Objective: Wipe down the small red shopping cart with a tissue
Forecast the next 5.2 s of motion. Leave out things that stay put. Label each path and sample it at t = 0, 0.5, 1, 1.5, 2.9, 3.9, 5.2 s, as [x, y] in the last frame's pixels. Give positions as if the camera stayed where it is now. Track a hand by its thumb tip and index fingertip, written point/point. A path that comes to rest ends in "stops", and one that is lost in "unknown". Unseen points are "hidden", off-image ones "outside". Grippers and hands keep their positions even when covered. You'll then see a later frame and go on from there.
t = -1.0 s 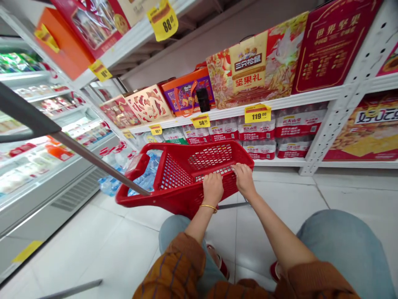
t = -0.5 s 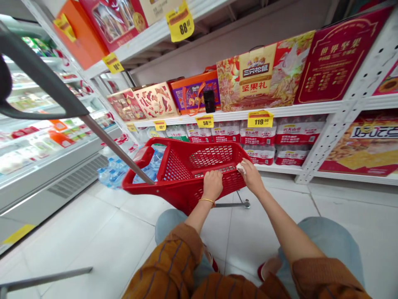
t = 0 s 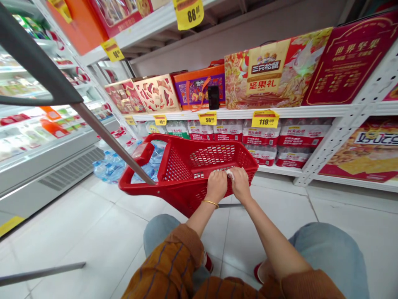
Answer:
small red shopping cart: [196, 173] [192, 170] [191, 170] [191, 172] [189, 172] [188, 169] [190, 173]
crumpled white tissue: [229, 173] [231, 175] [230, 175] [217, 179] [219, 179] [202, 178] [193, 178]
left hand: [224, 177]/[224, 178] [215, 179]/[212, 177] [213, 181]/[213, 181] [212, 183]/[213, 181] [203, 183]/[199, 177] [197, 184]/[198, 183] [187, 185]/[189, 178]
right hand: [231, 175]/[228, 172] [233, 177]/[228, 174] [229, 176]/[227, 174] [221, 182]/[214, 176] [218, 179]/[215, 173] [199, 175]/[201, 179] [191, 175]/[193, 178]

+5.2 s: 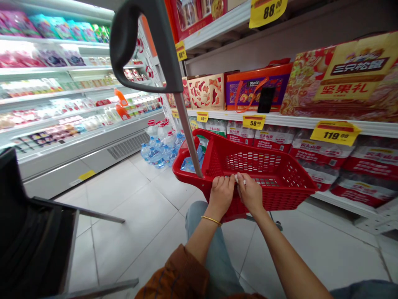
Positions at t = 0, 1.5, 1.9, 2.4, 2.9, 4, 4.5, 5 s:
crumpled white tissue: [238, 179] [227, 181] [241, 183] [240, 183] hidden [269, 192] [275, 192] [277, 190]
left hand: [232, 184]/[233, 177] [226, 185]/[223, 177] [232, 185]/[224, 177] [230, 181]/[224, 176] [245, 187]/[244, 186] [248, 187]/[244, 184] [245, 186]/[241, 182] [258, 196]/[259, 186]
right hand: [238, 175]/[237, 179] [227, 183]/[226, 178] [240, 183]/[239, 180] [239, 182]/[240, 180] [248, 187]/[246, 183] [269, 193]/[268, 188] [275, 192]/[274, 188] [287, 180]/[278, 175]

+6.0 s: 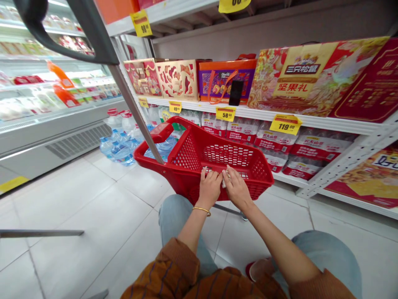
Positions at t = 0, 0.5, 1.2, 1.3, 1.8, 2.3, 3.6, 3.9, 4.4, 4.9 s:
crumpled white tissue: [225, 177] [230, 181] [237, 179] [237, 178] [234, 172] [237, 177] [242, 188] [244, 192] [248, 199] [241, 202]
left hand: [220, 179]/[223, 175] [222, 178]/[223, 175] [222, 178]/[224, 175] [222, 178]/[224, 175] [222, 177]/[224, 175] [222, 177]/[224, 176] [240, 188]/[241, 183] [243, 190]/[240, 189] [242, 191]/[237, 190] [236, 193]/[231, 191]
right hand: [229, 182]/[222, 171] [234, 184]/[228, 174] [236, 185]/[237, 174] [235, 184]/[238, 171] [231, 184]/[230, 173] [238, 185]/[234, 176] [242, 194]/[239, 183] [246, 196]/[241, 186] [248, 202]/[246, 191] [241, 205]/[239, 195]

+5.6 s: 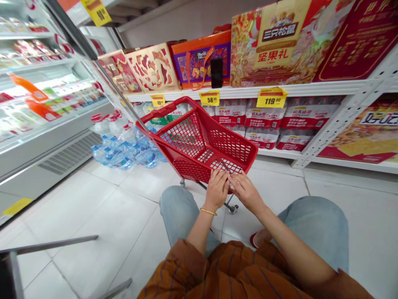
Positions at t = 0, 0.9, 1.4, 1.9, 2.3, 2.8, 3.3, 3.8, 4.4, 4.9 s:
crumpled white tissue: [231, 181] [235, 174] hidden hidden hidden hidden hidden hidden hidden hidden
left hand: [228, 182]/[230, 174] [228, 179]/[223, 174] [223, 178]/[226, 176] [221, 178]/[223, 178] [221, 179]/[225, 178] [220, 180]/[223, 180] [221, 180]/[223, 180] [220, 181]/[222, 181] [223, 181]/[231, 171] [224, 180]/[232, 172]
right hand: [232, 188]/[227, 178] [236, 177]/[231, 173] [226, 178]/[221, 174] [236, 172]/[232, 168] [235, 173]/[231, 169] [224, 181]/[218, 176] [230, 178]/[226, 174] [235, 175]/[231, 171] [237, 172]/[232, 166] [235, 173]/[229, 169]

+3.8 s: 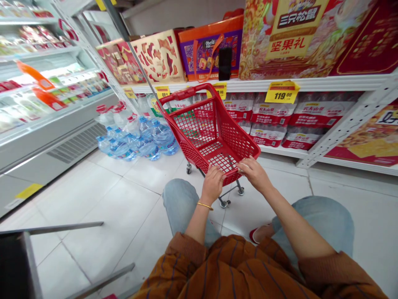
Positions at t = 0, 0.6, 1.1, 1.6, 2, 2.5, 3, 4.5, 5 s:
small red shopping cart: [209, 137] [208, 136] [212, 136] [212, 133] [211, 133] [209, 135] [209, 134] [230, 139] [236, 140]
crumpled white tissue: hidden hidden hidden hidden hidden hidden [243, 157] [244, 166] [250, 160]
left hand: [224, 176]/[226, 176] [227, 176]/[235, 167] [228, 175]/[237, 167] [226, 175]/[235, 167] [223, 176]/[230, 169] [225, 176]/[231, 167] [223, 174]/[233, 166] [232, 169]/[247, 165] [236, 171]/[247, 164]
right hand: [239, 171]/[235, 167] [242, 167]/[237, 162] [239, 169]/[234, 165] [245, 164]/[239, 161] [241, 165]/[236, 162] [235, 171]/[229, 167] [242, 164]/[238, 159] [242, 173]/[247, 163] [243, 166]/[249, 156]

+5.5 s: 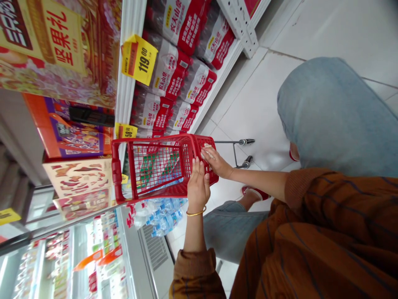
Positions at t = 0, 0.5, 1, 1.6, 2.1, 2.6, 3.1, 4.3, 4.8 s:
crumpled white tissue: [205, 151] [212, 149] [207, 140] [210, 154] [216, 171] [212, 159] [215, 174] [216, 168] [221, 153]
left hand: [207, 176]/[203, 160] [208, 174]/[206, 158] [210, 177]/[207, 161] [214, 177]/[209, 161] [212, 197]/[216, 182] [211, 189]/[216, 183] [210, 189]/[216, 180] [214, 189]/[219, 181] [216, 190]/[220, 183]
right hand: [207, 161]/[200, 151] [215, 157]/[209, 147] [206, 146]/[203, 135] [210, 165]/[209, 151] [222, 183]/[212, 173] [216, 166]/[213, 151] [221, 185]/[213, 175] [220, 178]/[215, 165] [224, 158]/[220, 145]

